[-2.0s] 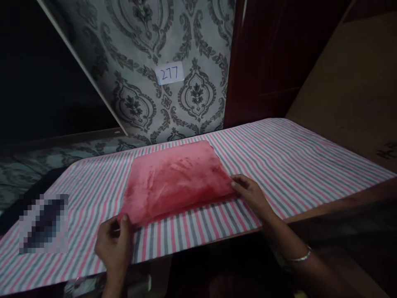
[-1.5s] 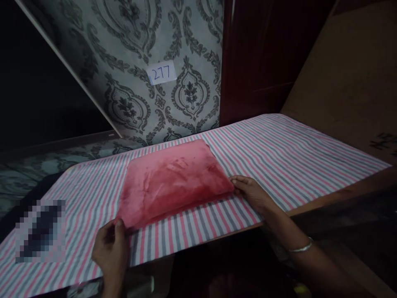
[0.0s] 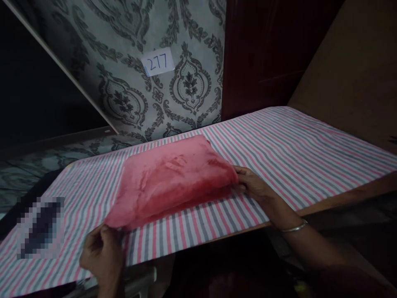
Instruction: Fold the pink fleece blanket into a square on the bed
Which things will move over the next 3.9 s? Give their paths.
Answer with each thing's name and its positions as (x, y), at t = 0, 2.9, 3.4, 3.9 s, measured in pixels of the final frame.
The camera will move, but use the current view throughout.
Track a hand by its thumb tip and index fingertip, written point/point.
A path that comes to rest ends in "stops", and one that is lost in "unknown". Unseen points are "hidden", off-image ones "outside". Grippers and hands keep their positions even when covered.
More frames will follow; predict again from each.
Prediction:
pink fleece blanket: (171, 180) (182, 178) (179, 181) (174, 183)
left hand: (108, 227)/(111, 226) (130, 153)/(128, 159) (130, 155)/(132, 161) (134, 153)/(135, 157)

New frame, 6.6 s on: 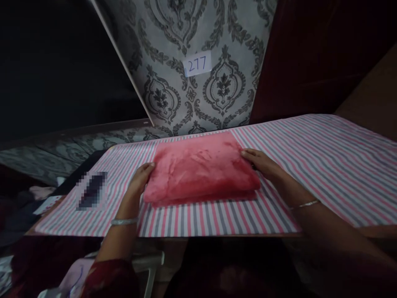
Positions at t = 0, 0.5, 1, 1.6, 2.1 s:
pink fleece blanket: (200, 169) (201, 169) (196, 161) (198, 171) (198, 165)
right hand: (239, 154)/(239, 157) (250, 189)/(245, 168) (236, 120)/(234, 111) (241, 143)/(237, 143) (235, 162)/(239, 167)

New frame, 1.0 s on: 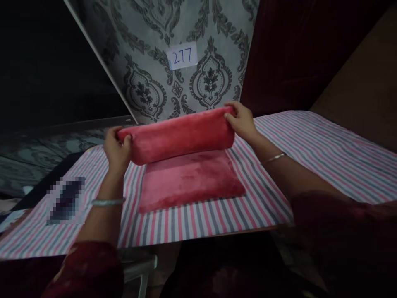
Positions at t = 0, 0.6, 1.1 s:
pink fleece blanket: (185, 161) (188, 171) (187, 165)
left hand: (130, 140)/(123, 131) (166, 150)/(166, 142) (223, 154)/(228, 156)
right hand: (224, 117)/(222, 108) (229, 140)/(225, 140) (224, 159)/(228, 164)

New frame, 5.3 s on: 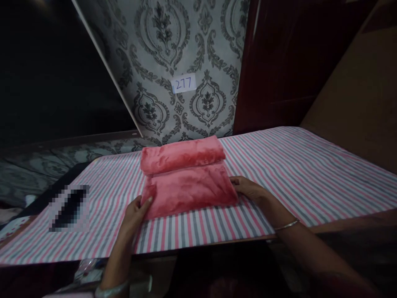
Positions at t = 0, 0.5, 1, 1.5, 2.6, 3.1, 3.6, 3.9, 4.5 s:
left hand: (153, 195)/(151, 200) (150, 204)/(148, 210) (151, 211)/(143, 220) (139, 208)/(136, 210) (183, 148)/(181, 140) (178, 193)/(186, 180) (175, 199)/(174, 179) (153, 203)/(159, 182) (144, 189)/(150, 179)
right hand: (225, 190)/(220, 187) (233, 189)/(227, 175) (231, 202)/(224, 182) (235, 198)/(226, 190) (226, 176)/(221, 174) (247, 167)/(242, 164) (211, 191)/(203, 175) (228, 193)/(212, 178) (218, 186)/(213, 179)

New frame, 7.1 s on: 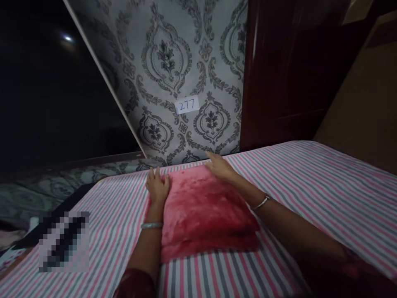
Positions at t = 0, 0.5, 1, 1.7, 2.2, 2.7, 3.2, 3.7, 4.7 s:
pink fleece blanket: (202, 212) (195, 214) (195, 214) (195, 214) (190, 217) (196, 235) (200, 229) (200, 228) (204, 227)
left hand: (166, 175)/(158, 168) (173, 185)/(169, 177) (187, 206)/(185, 188) (183, 233)/(181, 210) (149, 251)/(162, 225) outside/(160, 261) (188, 177)/(187, 169) (190, 182)/(188, 181) (164, 183)/(164, 187)
right hand: (206, 162)/(206, 152) (205, 181)/(208, 171) (197, 197)/(196, 182) (207, 220)/(202, 200) (246, 235)/(223, 214) (269, 267)/(246, 245) (197, 173)/(198, 168) (200, 181)/(203, 180) (210, 175)/(213, 179)

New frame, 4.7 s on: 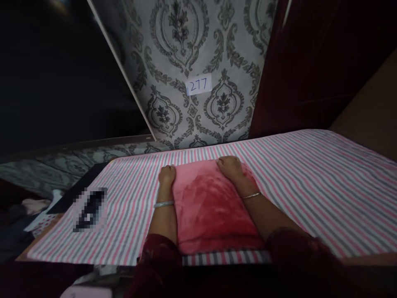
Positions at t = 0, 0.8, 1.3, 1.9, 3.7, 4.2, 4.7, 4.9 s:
pink fleece blanket: (211, 205) (211, 208) (214, 181) (216, 186) stops
left hand: (172, 165)/(172, 169) (171, 194)/(167, 183) (177, 173)/(168, 166) (217, 197)/(212, 179) (188, 204)/(184, 191) (175, 203)/(174, 191) (168, 199)/(163, 191) (169, 199)/(163, 190)
right hand: (217, 160)/(220, 164) (243, 180)/(241, 168) (244, 162)/(246, 155) (219, 191)/(215, 176) unknown

